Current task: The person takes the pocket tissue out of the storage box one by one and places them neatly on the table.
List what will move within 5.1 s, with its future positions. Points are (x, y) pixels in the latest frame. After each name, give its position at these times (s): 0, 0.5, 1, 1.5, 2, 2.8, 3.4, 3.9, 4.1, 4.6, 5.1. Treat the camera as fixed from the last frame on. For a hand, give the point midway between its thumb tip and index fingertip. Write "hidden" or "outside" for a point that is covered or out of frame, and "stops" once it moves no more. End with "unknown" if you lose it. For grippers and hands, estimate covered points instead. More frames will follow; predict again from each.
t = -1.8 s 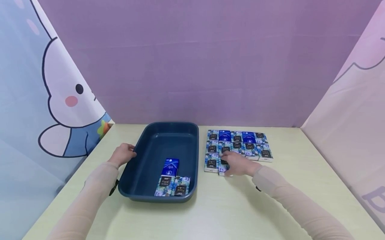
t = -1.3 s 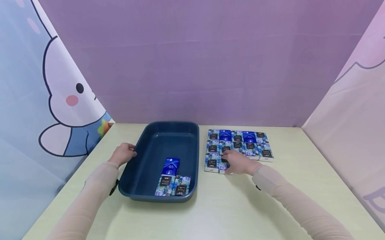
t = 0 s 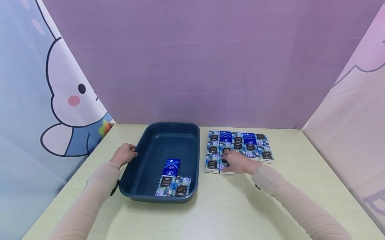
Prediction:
right hand: (221, 166) (215, 157) (196, 157) (183, 170) (178, 184) (179, 192) (180, 190) (179, 189) (178, 189) (178, 187) (178, 181)

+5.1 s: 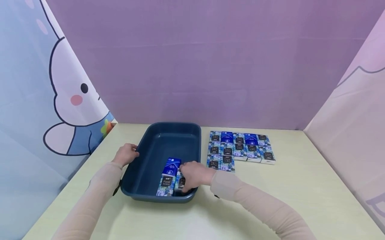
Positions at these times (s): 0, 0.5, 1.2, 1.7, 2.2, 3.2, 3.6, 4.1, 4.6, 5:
floral pocket tissue pack: (183, 181) (185, 178) (189, 171) (199, 162) (216, 159) (239, 159) (244, 162) (245, 169) stops
right hand: (179, 181) (182, 179) (185, 171) (195, 162) (211, 160) (234, 159) (239, 162) (241, 170) stops

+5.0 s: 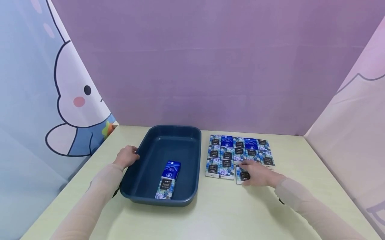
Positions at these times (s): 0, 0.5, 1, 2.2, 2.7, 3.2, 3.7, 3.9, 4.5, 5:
right hand: (240, 175) (239, 175) (238, 173) (237, 172) (226, 161) (198, 155) (174, 157) (167, 157) (165, 166) (167, 173)

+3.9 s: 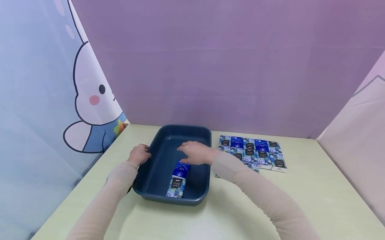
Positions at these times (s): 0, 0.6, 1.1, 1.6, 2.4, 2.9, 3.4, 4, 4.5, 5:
dark blue pocket tissue pack: (181, 169) (181, 169) (182, 170) (181, 170) (183, 170) (187, 168) (190, 165) (200, 161) (211, 158) (228, 160)
right hand: (178, 157) (175, 165) (178, 172) (177, 172) (179, 171) (182, 168) (185, 164) (195, 159) (206, 156) (223, 158)

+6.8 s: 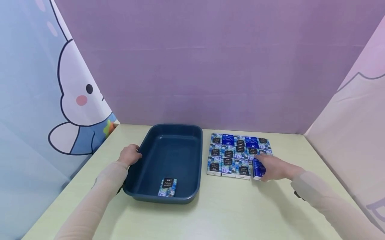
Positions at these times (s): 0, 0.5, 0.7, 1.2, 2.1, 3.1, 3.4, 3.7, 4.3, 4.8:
dark blue pocket tissue pack: (260, 169) (260, 176) (259, 177) (259, 176) (258, 172) stops
right hand: (256, 168) (256, 175) (255, 176) (254, 177) (252, 175) (253, 174) (252, 173) (250, 171) (226, 168) (193, 166)

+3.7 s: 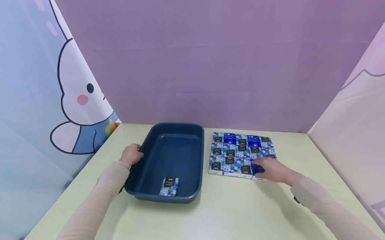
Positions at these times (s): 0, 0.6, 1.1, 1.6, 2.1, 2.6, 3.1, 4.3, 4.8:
floral pocket tissue pack: (170, 186) (170, 186) (170, 186) (170, 186) (170, 186) (169, 187) (170, 187) (175, 185) (180, 179)
right hand: (252, 170) (227, 167) (195, 165) (164, 174) (156, 186) (167, 191) (165, 186) (169, 185) (174, 179)

